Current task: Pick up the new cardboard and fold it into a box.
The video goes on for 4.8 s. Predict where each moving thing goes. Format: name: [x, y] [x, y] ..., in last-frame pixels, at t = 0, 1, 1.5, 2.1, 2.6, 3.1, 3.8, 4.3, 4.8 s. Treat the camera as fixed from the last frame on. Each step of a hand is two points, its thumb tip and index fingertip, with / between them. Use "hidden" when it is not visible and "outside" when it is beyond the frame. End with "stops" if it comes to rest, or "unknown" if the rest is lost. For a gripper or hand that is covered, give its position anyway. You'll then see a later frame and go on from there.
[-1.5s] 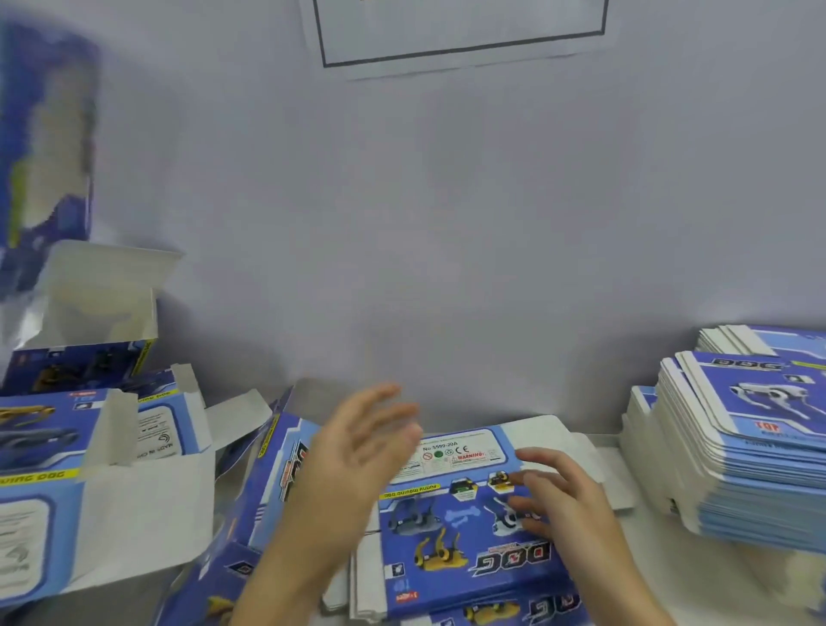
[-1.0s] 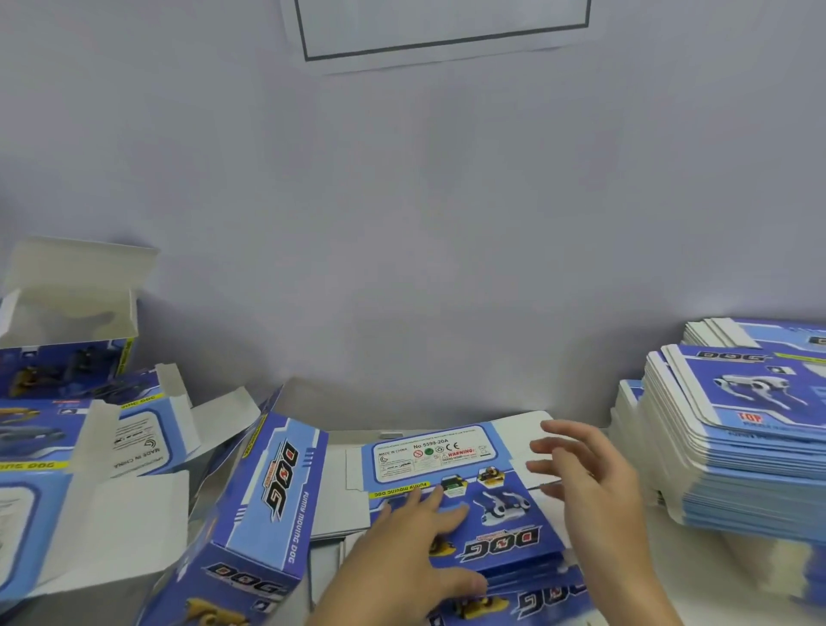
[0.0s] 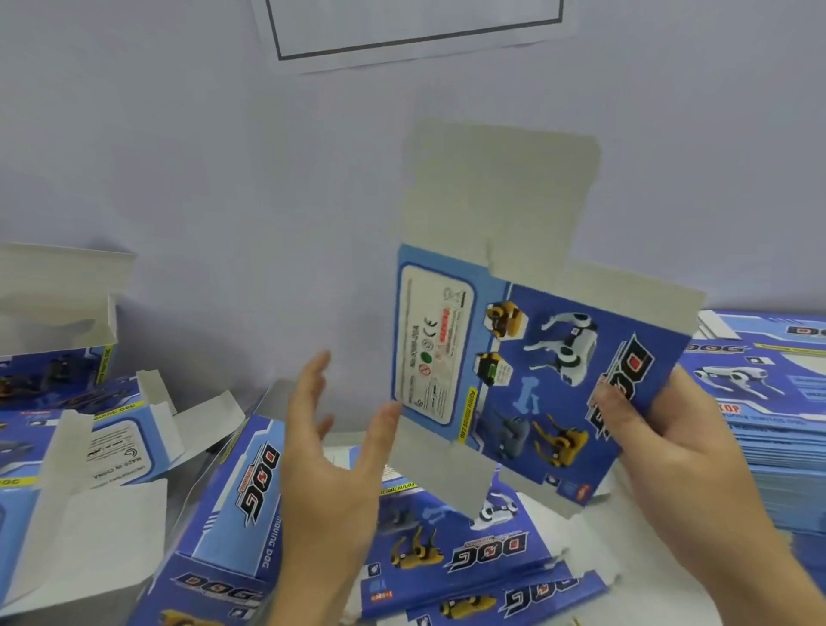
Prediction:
blue robot dog cardboard box: [529, 381] [494, 396] [496, 427] [495, 453] [477, 492] [476, 532] [480, 537] [480, 550] [480, 547]
left hand: [392, 415]/[339, 347] [524, 493]/[408, 350] [526, 420]/[465, 374] [406, 352]/[372, 298] [412, 414]/[393, 374] [425, 419]/[406, 382] [401, 400]/[425, 410] [380, 390]/[372, 369] [370, 382]/[406, 415]
right hand: [606, 390]/[584, 365] [530, 414]/[553, 327] [548, 355]/[615, 239] [513, 310]/[498, 299] [481, 430]/[464, 383] [480, 419]/[490, 389] [530, 386]/[484, 441] [520, 393]/[501, 367] [540, 392]/[523, 432]

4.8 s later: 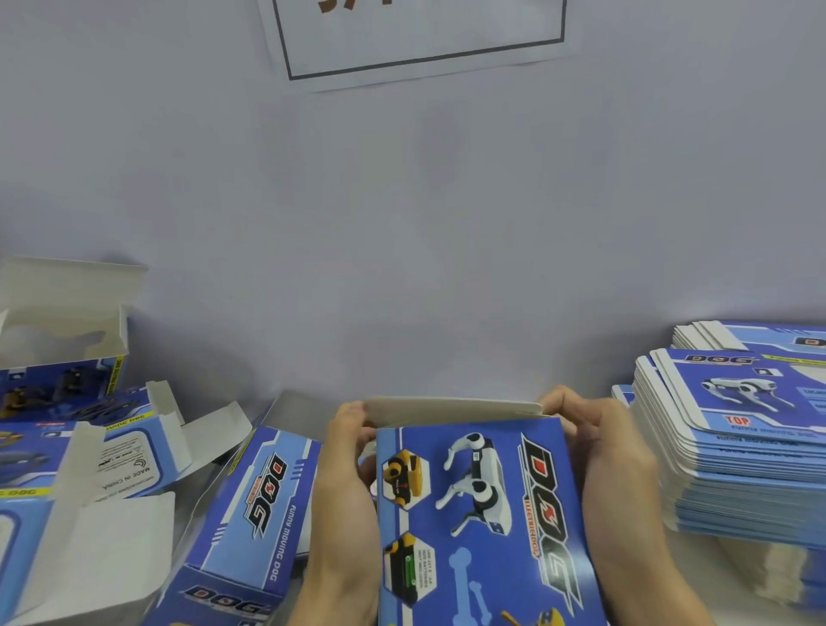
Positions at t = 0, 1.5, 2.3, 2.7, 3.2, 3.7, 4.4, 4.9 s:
blue robot dog cardboard box: [488, 561] [518, 580] [519, 596] [526, 573] [490, 499] [488, 539] [479, 533] [474, 533]
left hand: [377, 393]/[413, 427] [420, 482]/[436, 467] [432, 479]/[436, 468] [453, 440]/[439, 425] [423, 387]/[405, 344] [382, 397]/[406, 393] [399, 407]/[402, 372] [408, 411]/[416, 391]
right hand: [547, 404]/[531, 444] [504, 471]/[508, 473] [500, 494]/[496, 482] [544, 434]/[544, 413] [549, 388]/[518, 298] [544, 400]/[523, 393] [543, 402]/[509, 370] [529, 416]/[506, 402]

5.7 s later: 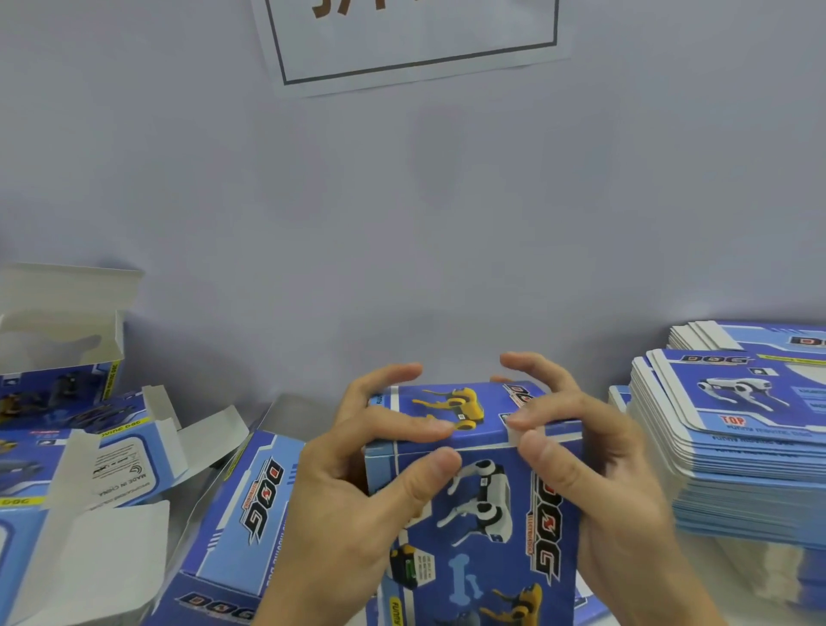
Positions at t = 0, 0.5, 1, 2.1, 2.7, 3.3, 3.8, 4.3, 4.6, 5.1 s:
blue robot dog cardboard box: [478, 529] [451, 477] [425, 359] [465, 537] [480, 550] [475, 552] [480, 533] [441, 576] [476, 590] [469, 588]
left hand: [470, 461]/[452, 434] [374, 390]/[357, 360] [348, 402]/[350, 406] [403, 436]/[370, 389] [404, 419]/[416, 440] [365, 420]/[397, 443] [326, 407]/[361, 381] [387, 466]/[401, 450] [433, 484]/[435, 462] [425, 480]/[433, 459]
right hand: [516, 439]/[511, 428] [559, 381]/[538, 370] [483, 386]/[477, 377] [475, 455]/[492, 376] [502, 415]/[474, 424] [509, 416]/[488, 436] [501, 455]/[510, 371] [489, 437]/[453, 446] [480, 484]/[471, 461] [484, 495]/[472, 457]

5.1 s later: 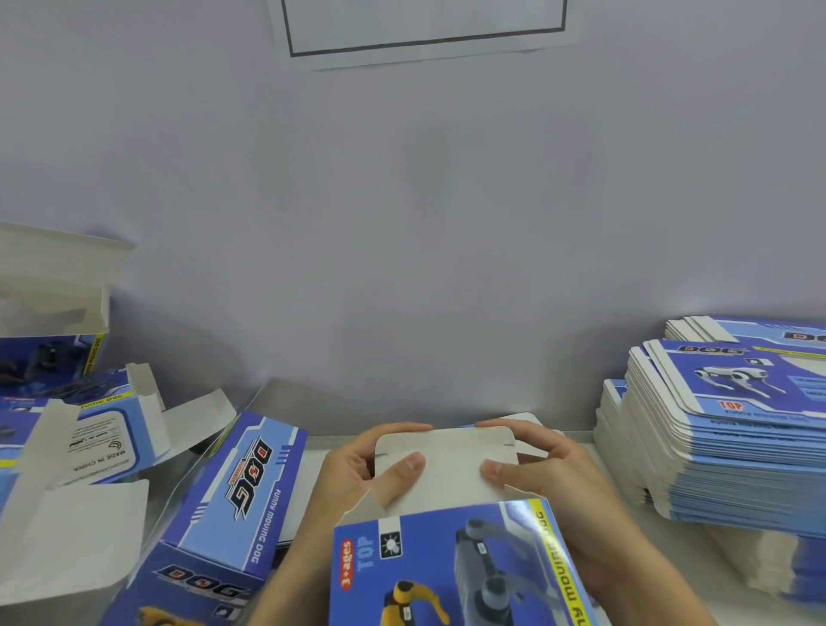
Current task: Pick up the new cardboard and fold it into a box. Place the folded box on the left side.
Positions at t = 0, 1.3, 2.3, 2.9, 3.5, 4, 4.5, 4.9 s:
blue robot dog cardboard box: [458, 581] [476, 423] [34, 437] stops
blue robot dog cardboard box: hidden [336, 583] [430, 504] [427, 492] [494, 499] [546, 470] [531, 568] [501, 555]
left hand: [420, 458]/[428, 439] [388, 437]/[365, 312] [457, 580]/[450, 499] [450, 522]/[448, 488] [529, 543]/[523, 506] [403, 458]/[402, 438] [406, 472]/[399, 466] [391, 477]/[386, 479]
right hand: [479, 477]/[469, 437] [536, 446]/[505, 447] [515, 454]/[489, 445] [526, 448]/[500, 436] [515, 500]/[502, 504] [560, 403]/[548, 400] [602, 452]/[580, 436] [576, 486]/[550, 456]

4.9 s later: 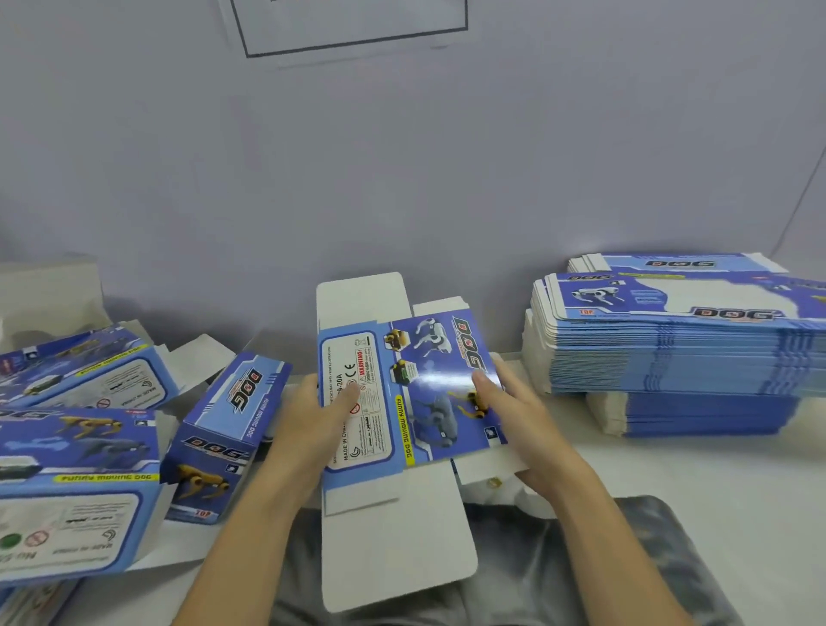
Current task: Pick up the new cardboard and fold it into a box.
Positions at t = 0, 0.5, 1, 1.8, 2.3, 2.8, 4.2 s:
blue robot dog cardboard box: [410, 394] [387, 394] [412, 400] [410, 459] [421, 461] [422, 475] [411, 470]
left hand: [355, 377]/[352, 379] [390, 377]/[365, 369] [385, 391]/[397, 381] [370, 370]/[377, 345] [361, 349]/[391, 367] [359, 371]/[386, 389] [321, 343]/[366, 364]
right hand: [473, 368]/[461, 353] [428, 379]/[427, 353] [455, 357]/[451, 346] [427, 372]/[421, 336] [439, 342]/[413, 359] [441, 352]/[428, 386] [449, 332]/[436, 367]

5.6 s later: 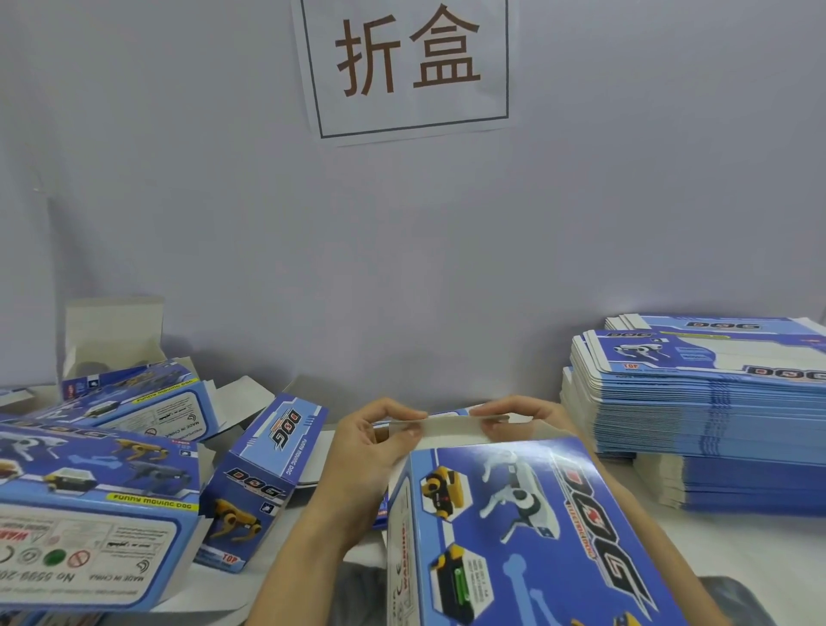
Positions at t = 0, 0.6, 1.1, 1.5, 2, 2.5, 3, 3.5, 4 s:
blue robot dog cardboard box: [516, 549] [475, 417] [449, 383] [442, 394] [448, 395] [449, 407] [454, 407] stops
left hand: [420, 422]/[420, 424] [402, 307]/[398, 268] [391, 309]/[387, 325] [384, 328]/[370, 259] [404, 328]/[400, 311] [411, 312]/[401, 311] [428, 325]/[432, 323] [407, 330]/[449, 338] [454, 373]/[438, 340]
right hand: [480, 426]/[470, 414] [535, 316]/[522, 279] [522, 301]/[484, 299] [495, 319]/[495, 262] [498, 310]/[482, 301] [505, 304]/[478, 308] [515, 319]/[490, 319] [510, 334]/[488, 322] [510, 330]/[490, 311]

